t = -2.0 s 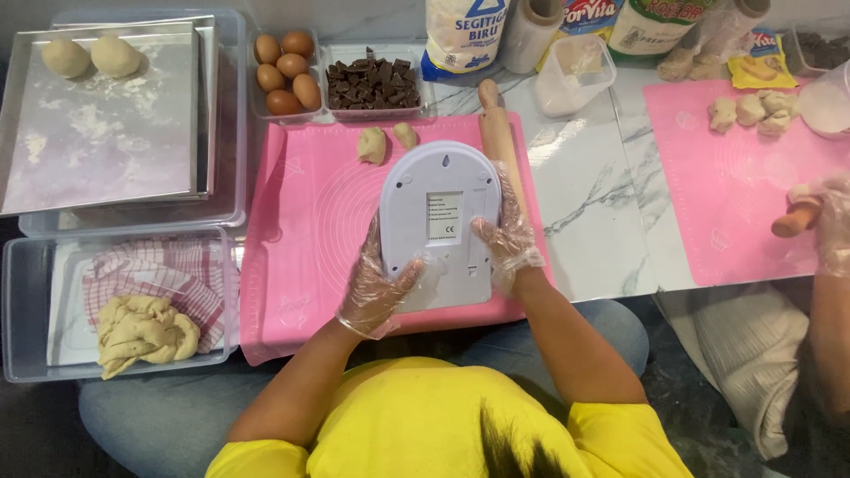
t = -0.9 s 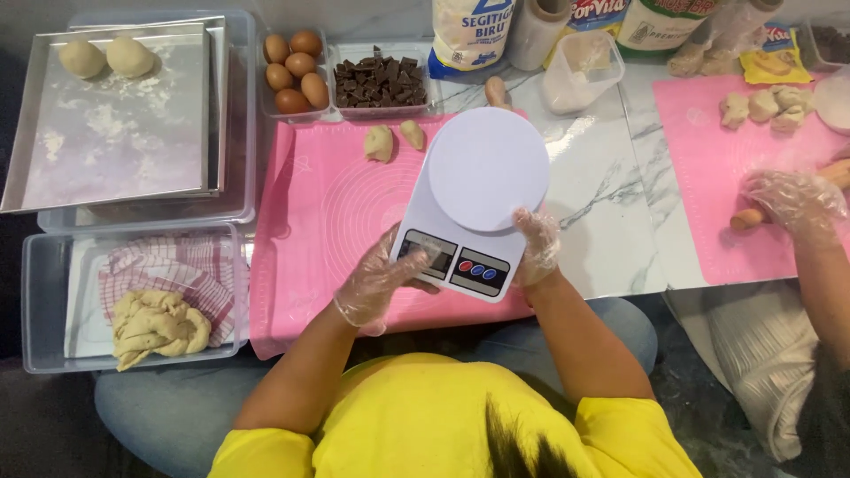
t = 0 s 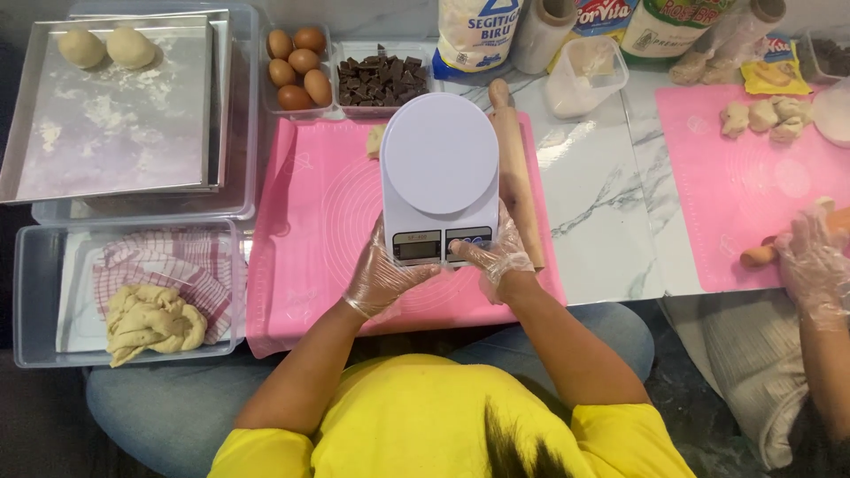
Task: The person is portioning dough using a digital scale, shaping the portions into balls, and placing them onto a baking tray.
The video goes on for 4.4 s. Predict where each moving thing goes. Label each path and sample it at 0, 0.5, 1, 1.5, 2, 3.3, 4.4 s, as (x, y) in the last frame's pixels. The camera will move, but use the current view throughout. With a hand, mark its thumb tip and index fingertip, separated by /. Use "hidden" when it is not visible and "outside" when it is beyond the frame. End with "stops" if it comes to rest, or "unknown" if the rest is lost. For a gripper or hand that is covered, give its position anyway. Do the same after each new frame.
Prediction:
white digital kitchen scale: (440, 183) (442, 183) (544, 138) (614, 168) (608, 174) (597, 179) (598, 176)
left hand: (448, 273)/(407, 199) (453, 273)/(416, 201) (401, 257)/(362, 194) (360, 245)/(323, 207) (358, 247)/(326, 210) (357, 247)/(327, 212) (359, 247)/(332, 215)
right hand: (454, 249)/(497, 205) (458, 230)/(494, 194) (582, 180)/(601, 161) (627, 186)/(647, 178) (625, 193)/(642, 188) (617, 206)/(637, 206) (610, 188)/(631, 178)

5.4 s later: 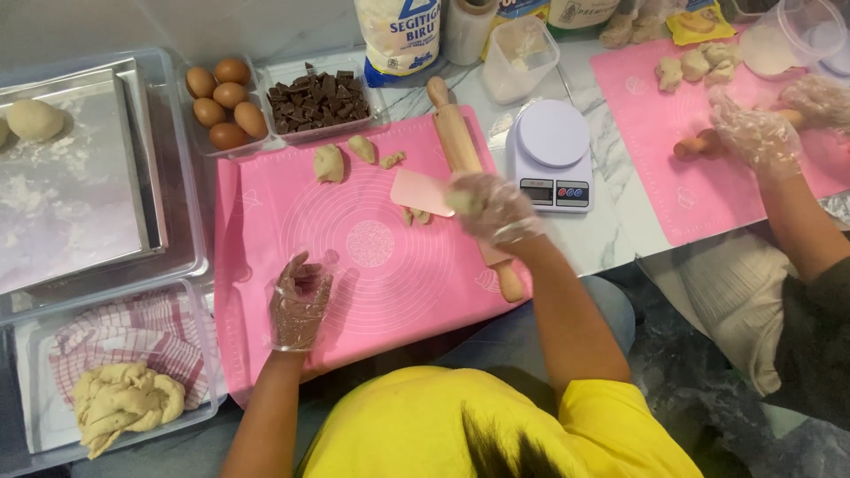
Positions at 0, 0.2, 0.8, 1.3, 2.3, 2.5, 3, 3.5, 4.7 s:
dough portion: (462, 200) (568, 133) (561, 139) (561, 139) (422, 222) (382, 261) (374, 260) (364, 261) (358, 266)
pink dough scraper: (421, 193) (421, 193) (421, 193) (421, 193) (421, 193) (421, 193) (407, 186) (388, 238) (379, 237)
left hand: (333, 277)/(309, 254) (333, 278)/(312, 254) (328, 278)/(308, 256) (331, 280)/(310, 257) (358, 284)/(331, 251) (385, 295)/(366, 248) (385, 272)/(369, 243) (372, 273)/(363, 251) (371, 273)/(362, 253)
right hand: (463, 233)/(450, 210) (555, 141)/(579, 118) (706, 117)/(675, 116) (685, 120)/(673, 118) (418, 235)/(411, 214) (392, 257)/(390, 232) (423, 217)/(418, 198) (404, 243)/(397, 219) (391, 256)/(394, 195)

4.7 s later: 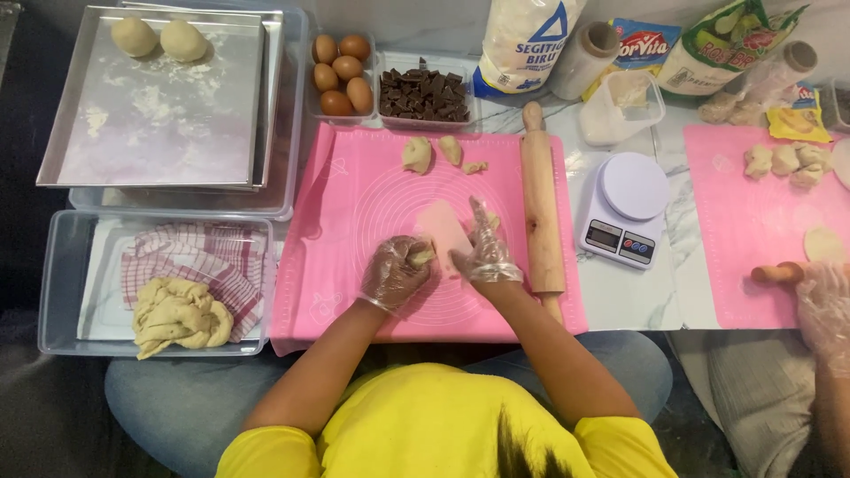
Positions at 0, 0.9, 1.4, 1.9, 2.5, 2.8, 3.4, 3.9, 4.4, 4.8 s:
dough portion: (420, 256) (417, 258) (414, 258) (401, 251) (472, 255) (647, 183) (649, 186) (649, 186) (643, 185) (566, 192)
pink dough scraper: (445, 235) (437, 247) (425, 237) (445, 238) stops
left hand: (429, 266)/(425, 245) (430, 267)/(422, 251) (427, 269)/(418, 257) (402, 248)/(388, 235) (408, 279)/(424, 232) (379, 245)/(374, 220) (382, 247)/(375, 229) (379, 247)/(372, 229) (386, 250)/(377, 229) (402, 263)/(386, 232)
right hand: (449, 257)/(470, 200) (430, 226)/(446, 204) (405, 221)/(408, 198) (439, 225)/(439, 185) (461, 279)/(460, 233) (634, 182)/(661, 175) (758, 186)/(779, 184) (786, 200)/(806, 206) (620, 193)/(644, 173) (562, 198)/(575, 173)

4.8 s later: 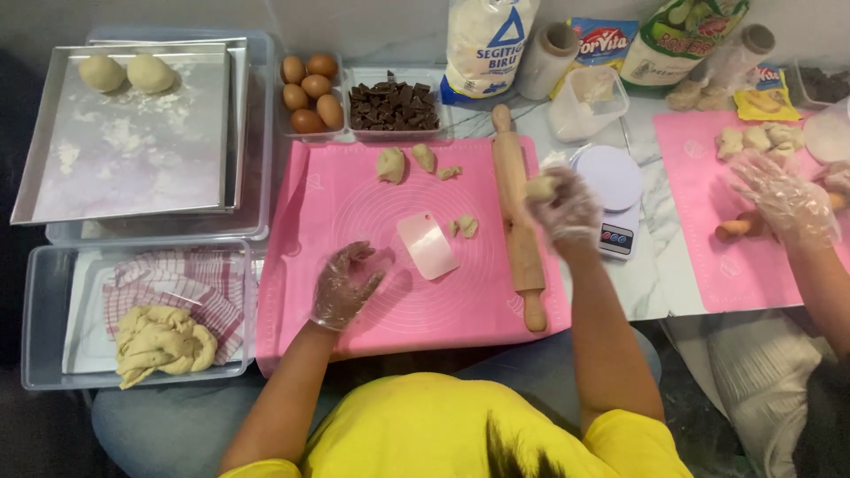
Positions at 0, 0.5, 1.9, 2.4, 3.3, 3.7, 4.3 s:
dough portion: (539, 190) (386, 276) (393, 271) (393, 269) (387, 276) (395, 273) (398, 272)
pink dough scraper: (428, 246) (421, 241) (459, 239) (418, 251) (454, 224) (470, 212) (472, 232)
left hand: (385, 273)/(366, 244) (407, 297)/(398, 257) (398, 289)/(395, 257) (396, 290)/(391, 262) (402, 289)/(392, 264) stops
right hand: (539, 196)/(549, 171) (406, 293)/(407, 243) (473, 219)/(471, 218) (419, 253)/(434, 237) (379, 261)/(378, 238) (457, 199)/(473, 175) (429, 258)/(426, 229)

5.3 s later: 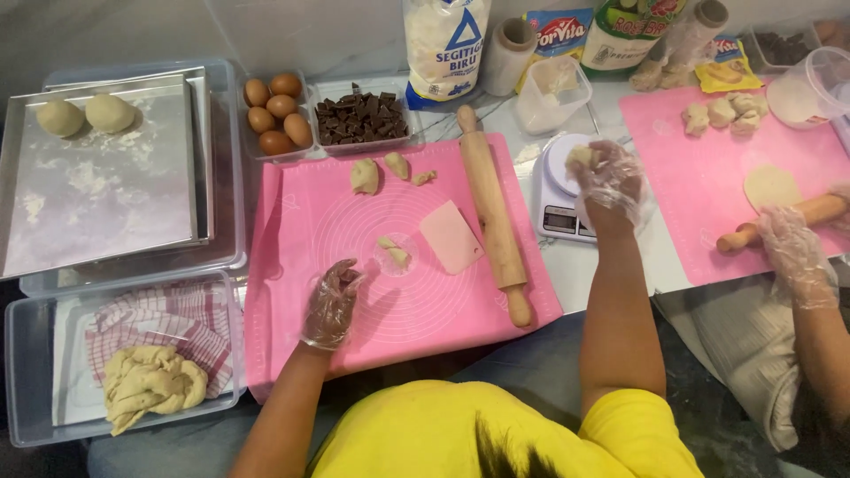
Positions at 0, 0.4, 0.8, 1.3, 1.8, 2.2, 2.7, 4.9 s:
dough portion: (579, 158) (584, 168) (584, 171) (584, 171) (583, 169) (610, 160) (482, 217) hidden
small dough scrap: (393, 251) (393, 251) (393, 251) (393, 251) (393, 251) (393, 251) (399, 258) (429, 184)
left hand: (359, 285)/(361, 262) (358, 286)/(361, 263) (360, 284)/(357, 263) (359, 285)/(358, 263) (361, 286)/(362, 263) (360, 285)/(360, 262) (402, 286)/(388, 245) (347, 298)/(332, 269)
right hand: (568, 159)/(585, 143) (581, 168)/(599, 158) (694, 162)/(678, 162) (685, 159)/(688, 156) (573, 172)/(588, 148) (614, 158)/(623, 143) (483, 227)/(486, 198) (377, 289)/(376, 252)

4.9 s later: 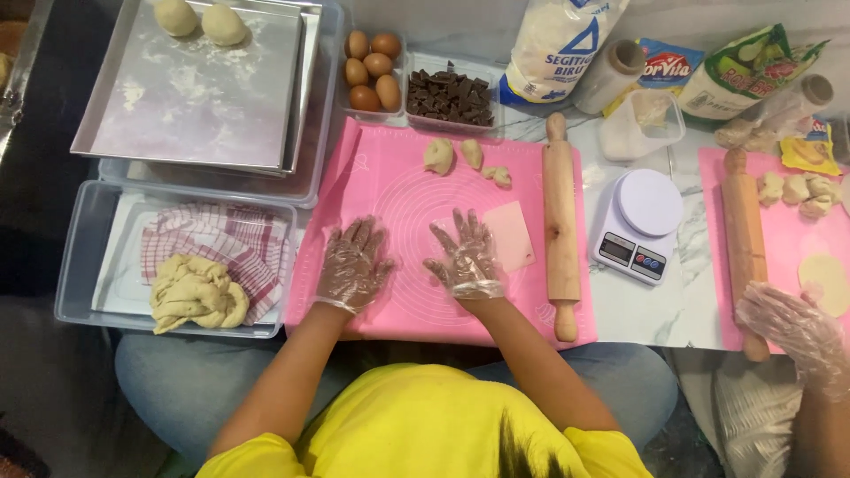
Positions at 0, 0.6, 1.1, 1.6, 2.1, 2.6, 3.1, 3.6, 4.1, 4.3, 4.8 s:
dough portion: hidden hidden hidden hidden hidden (430, 248) (436, 249) (487, 236) (476, 231) (502, 234) (497, 255)
right hand: (422, 264)/(430, 229) (396, 243)/(410, 201) (393, 232)/(414, 188) (398, 234)/(417, 189) (424, 224)/(434, 180) (425, 240)/(433, 202) (426, 258)/(425, 237) (500, 215)/(489, 215) (502, 229)/(495, 205) (520, 216)/(502, 211) (536, 220)/(509, 245)

